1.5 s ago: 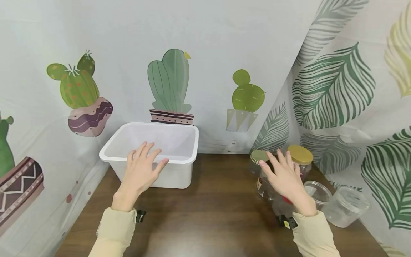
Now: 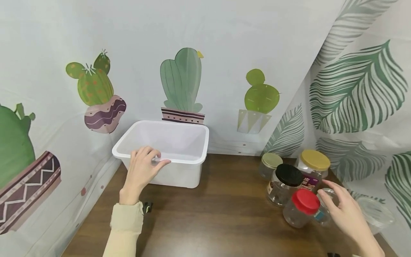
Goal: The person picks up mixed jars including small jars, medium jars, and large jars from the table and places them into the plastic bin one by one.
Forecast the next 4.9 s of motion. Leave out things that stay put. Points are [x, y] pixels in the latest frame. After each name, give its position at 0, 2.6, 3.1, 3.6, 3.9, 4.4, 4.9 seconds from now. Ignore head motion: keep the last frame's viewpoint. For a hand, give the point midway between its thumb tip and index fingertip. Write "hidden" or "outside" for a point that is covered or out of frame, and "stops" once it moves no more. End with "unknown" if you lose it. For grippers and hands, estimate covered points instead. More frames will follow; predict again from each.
tall clear plastic jar with translucent lid: [373, 215] hidden hidden hidden [327, 153] [266, 139] [225, 130]

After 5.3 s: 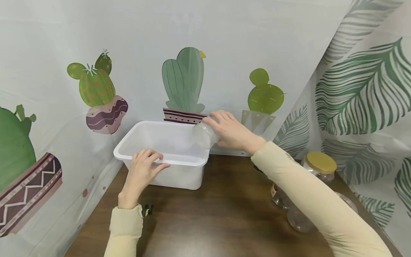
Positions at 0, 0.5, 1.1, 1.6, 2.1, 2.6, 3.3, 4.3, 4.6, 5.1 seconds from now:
tall clear plastic jar with translucent lid: [205, 134] [189, 139] [181, 148] [180, 149] [181, 152] hidden hidden hidden hidden hidden
right hand: [210, 133] [191, 137] [184, 144] [182, 145] [183, 147] [183, 145] [199, 143] [299, 165] [337, 176] [356, 191]

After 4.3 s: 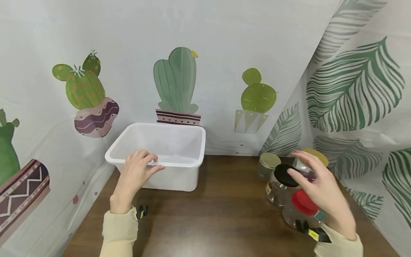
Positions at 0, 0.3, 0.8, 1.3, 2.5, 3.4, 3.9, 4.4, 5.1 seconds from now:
short clear plastic jar with teal label: [330, 205] [330, 205] [330, 205] [330, 205] [336, 204] [350, 184] [313, 165] [264, 144] [203, 141]
right hand: [293, 163] [330, 173] [348, 186] [350, 209] [342, 200] [351, 184] [314, 167] [264, 145] [204, 142]

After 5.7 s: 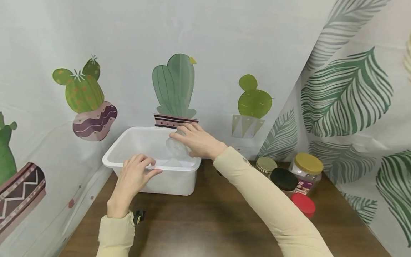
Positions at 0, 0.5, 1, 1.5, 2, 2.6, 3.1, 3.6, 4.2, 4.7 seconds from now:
short clear plastic jar with teal label: [179, 146] [172, 152] [167, 157] hidden hidden hidden hidden hidden hidden hidden
right hand: [181, 145] [173, 151] [169, 155] [166, 156] [169, 151] [202, 147] [254, 162] [309, 178] [311, 207] [300, 209]

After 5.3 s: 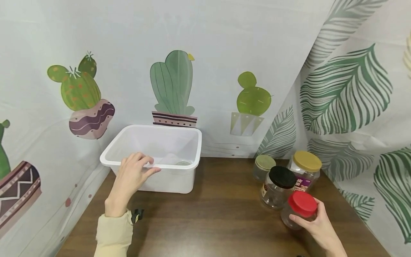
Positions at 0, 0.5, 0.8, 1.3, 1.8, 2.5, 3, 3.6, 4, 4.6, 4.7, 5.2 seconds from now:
clear jar with red lid: [299, 210] [317, 200] [319, 189] [282, 167] [238, 152] [197, 151] [180, 149] [175, 150] [170, 151] [160, 157] [160, 157] hidden
right hand: [303, 207] [320, 199] [321, 187] [282, 165] [240, 152] [201, 150] [183, 148] [175, 150] [171, 150] [166, 151] [166, 151] [171, 151]

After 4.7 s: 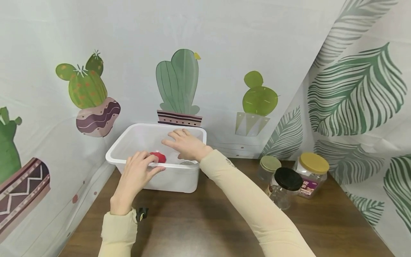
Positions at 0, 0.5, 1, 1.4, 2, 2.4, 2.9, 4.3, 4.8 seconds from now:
right hand: [171, 151] [176, 151] [203, 157] [223, 165] [250, 173] [266, 176] [286, 175] [291, 187] [292, 186]

